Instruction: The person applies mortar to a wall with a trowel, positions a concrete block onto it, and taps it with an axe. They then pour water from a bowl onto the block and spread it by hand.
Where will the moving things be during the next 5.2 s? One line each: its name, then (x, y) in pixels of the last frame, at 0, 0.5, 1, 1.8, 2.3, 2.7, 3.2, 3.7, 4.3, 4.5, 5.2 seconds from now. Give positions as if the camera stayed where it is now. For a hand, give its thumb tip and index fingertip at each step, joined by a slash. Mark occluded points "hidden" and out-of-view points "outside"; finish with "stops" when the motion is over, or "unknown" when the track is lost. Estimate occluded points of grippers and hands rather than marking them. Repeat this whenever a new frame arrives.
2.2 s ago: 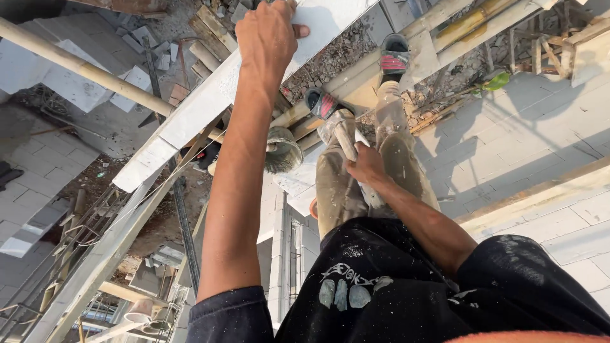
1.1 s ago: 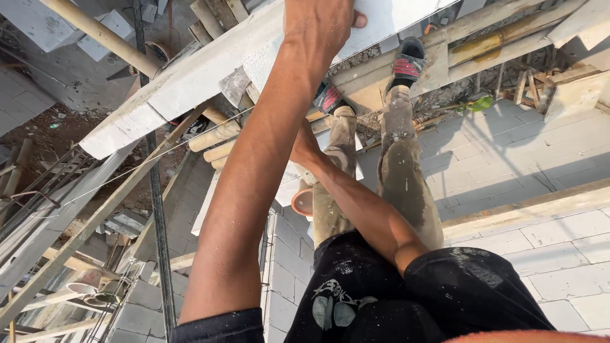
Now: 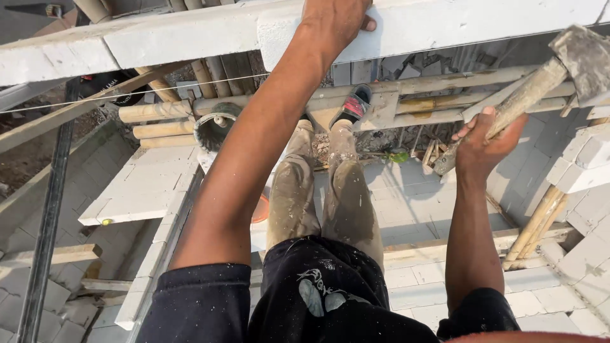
wooden-handled axe: (548, 76) (438, 60) (478, 55) (411, 72) (430, 55) stops
orange water bowl: (259, 208) (259, 208) (259, 208) (259, 208) (259, 208) (225, 247) (204, 260) (218, 247) (242, 182) (237, 178) (241, 169)
right hand: (488, 111)/(495, 108) (422, 84)/(436, 72) (448, 92)/(463, 88) (403, 121)/(417, 103) (348, 199)/(364, 185) (335, 180)/(330, 155) (288, 175)/(290, 168) (264, 219)/(264, 218) (192, 113)/(190, 116) (240, 165)/(244, 164) (257, 93)/(256, 105)

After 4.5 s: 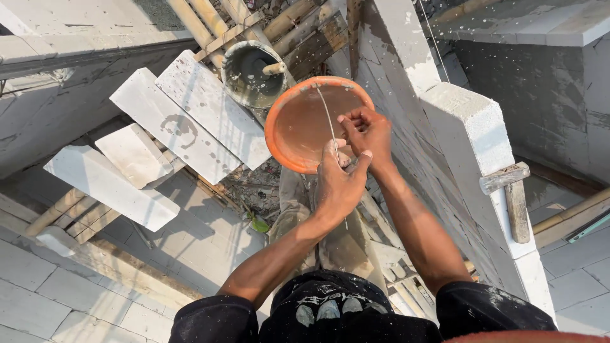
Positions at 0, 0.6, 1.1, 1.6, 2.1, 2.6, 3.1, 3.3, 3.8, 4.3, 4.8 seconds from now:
orange water bowl: (317, 124) (329, 122) (327, 116) (309, 100) (316, 95) (311, 106) (312, 99) (310, 95) (283, 112) (206, 123) (157, 139)
wooden-handled trowel: (270, 70) (270, 70) (270, 70) (270, 70) (270, 70) (270, 70) (270, 70) (270, 70) (270, 70) (270, 70) (240, 64)
left hand: (369, 155)/(346, 144) (376, 155)/(357, 146) (375, 148)/(350, 128) (358, 115)/(330, 105) (356, 101)/(330, 93) (356, 107)/(331, 104) (354, 102)/(331, 102) (344, 99)/(323, 100) (317, 113)/(296, 117) (193, 132)/(196, 134) (146, 135)/(148, 137)
right hand: (342, 118)/(346, 121) (423, 88)/(415, 95) (321, 115)/(316, 122) outside (335, 88)/(321, 91) outside (317, 102)/(314, 108) (358, 29)/(351, 34) (282, 106)/(288, 107) (196, 103)/(207, 109) (229, 66)/(235, 60)

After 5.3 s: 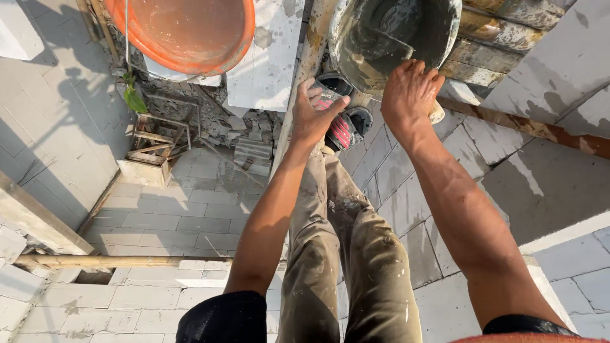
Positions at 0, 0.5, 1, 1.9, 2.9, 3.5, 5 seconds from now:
white mortar bucket: (396, 38) (387, 75) (443, 84) (523, 180) (607, 325) (556, 340) outside
wooden-handled trowel: (405, 52) (419, 78) (463, 129) (572, 232) outside outside outside
left hand: (340, 96)/(310, 73) (395, 105)/(382, 90) (520, 204)/(523, 202) (581, 323)/(604, 327) outside outside outside
right hand: (398, 88)/(409, 72) (432, 124)/(444, 100) (462, 177)/(487, 155) (551, 290)/(587, 280) outside outside outside

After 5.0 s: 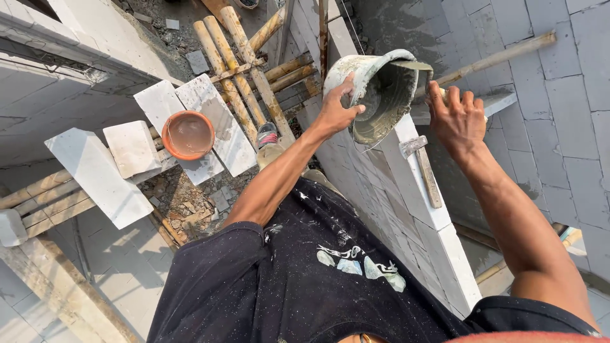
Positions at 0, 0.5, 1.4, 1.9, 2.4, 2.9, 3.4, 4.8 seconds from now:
white mortar bucket: (374, 95) (387, 86) (346, 93) (353, 65) (387, 42) (394, 40) (398, 45) (379, 72)
wooden-handled trowel: (426, 76) (410, 75) (358, 89) (369, 98) (392, 60) (415, 55) (420, 57) (389, 90)
left hand: (363, 109)/(350, 99) (368, 109)/(358, 73) (330, 100)/(315, 94) (341, 86)/(324, 79) (367, 73)/(352, 33) (371, 70)/(361, 27) (375, 72)/(370, 26) (362, 97)/(362, 60)
right hand: (428, 107)/(432, 88) (401, 98)/(409, 93) (354, 103)/(358, 104) (364, 84)/(362, 96) (398, 68)/(407, 67) (410, 68)/(415, 71) (410, 68)/(415, 75) (382, 100)/(385, 101)

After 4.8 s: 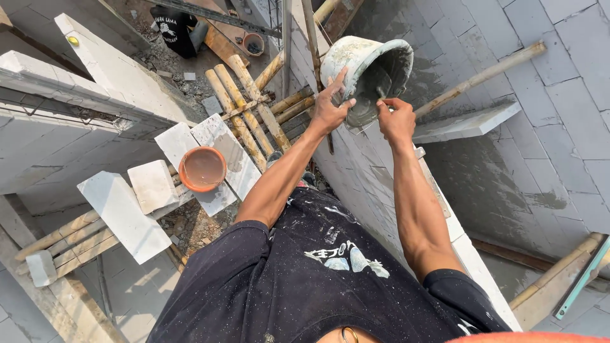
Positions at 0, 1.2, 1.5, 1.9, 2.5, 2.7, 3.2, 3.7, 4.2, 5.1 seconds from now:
white mortar bucket: (368, 78) (377, 80) (368, 91) (362, 80) (338, 81) (331, 92) (326, 109) (352, 85) (374, 80) (344, 103)
wooden-handled trowel: (381, 95) (387, 110) (377, 109) (375, 102) (389, 84) (401, 67) (393, 35) (404, 66) (376, 95) (421, 93)
left hand: (355, 104)/(350, 68) (357, 109)/(356, 72) (349, 107)/(337, 78) (345, 103)/(334, 103) (322, 94)/(314, 92) (315, 103)/(311, 92) (311, 116)/(305, 113) (337, 93)/(331, 90) (359, 94)/(352, 88) (331, 111)/(323, 108)
right hand: (375, 106)/(379, 107) (389, 117)/(390, 119) (391, 123)/(385, 125) (391, 120)/(388, 122) (401, 94)/(396, 97) (403, 78)/(402, 78) (394, 54)/(399, 46) (400, 83)/(407, 76) (383, 106)/(383, 108) (413, 111)/(422, 105)

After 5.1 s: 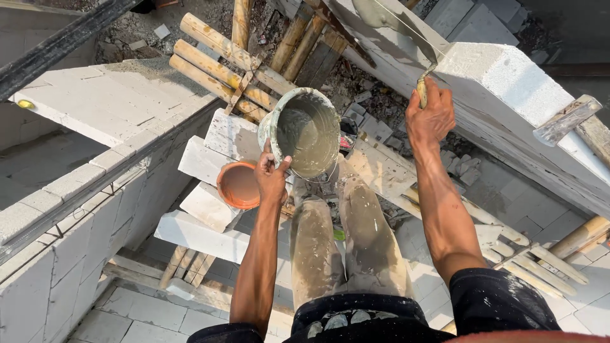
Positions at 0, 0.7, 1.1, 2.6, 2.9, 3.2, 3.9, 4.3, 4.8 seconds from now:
white mortar bucket: (301, 132) (322, 136) (325, 145) (418, 98) (441, 81) (446, 96) (387, 123) (364, 124) (275, 179)
wooden-handled trowel: (419, 52) (479, 82) (413, 63) (420, 111) (445, 103) (493, 84) (513, 102) (465, 99) (407, 95)
left hand: (289, 159)/(276, 163) (304, 170)/(289, 164) (308, 179)/(299, 180) (401, 138)/(397, 130) (410, 121)/(397, 122) (413, 128)/(403, 125) (365, 152)/(357, 148) (347, 151)/(338, 147) (274, 205)/(263, 212)
right hand: (414, 94)/(426, 79) (444, 101)/(462, 97) (418, 95)/(421, 89) (431, 129)/(437, 122) (446, 131)/(449, 131) (482, 112)/(477, 116) (510, 120)/(503, 126) (455, 124)/(452, 128) (398, 114)/(401, 122)

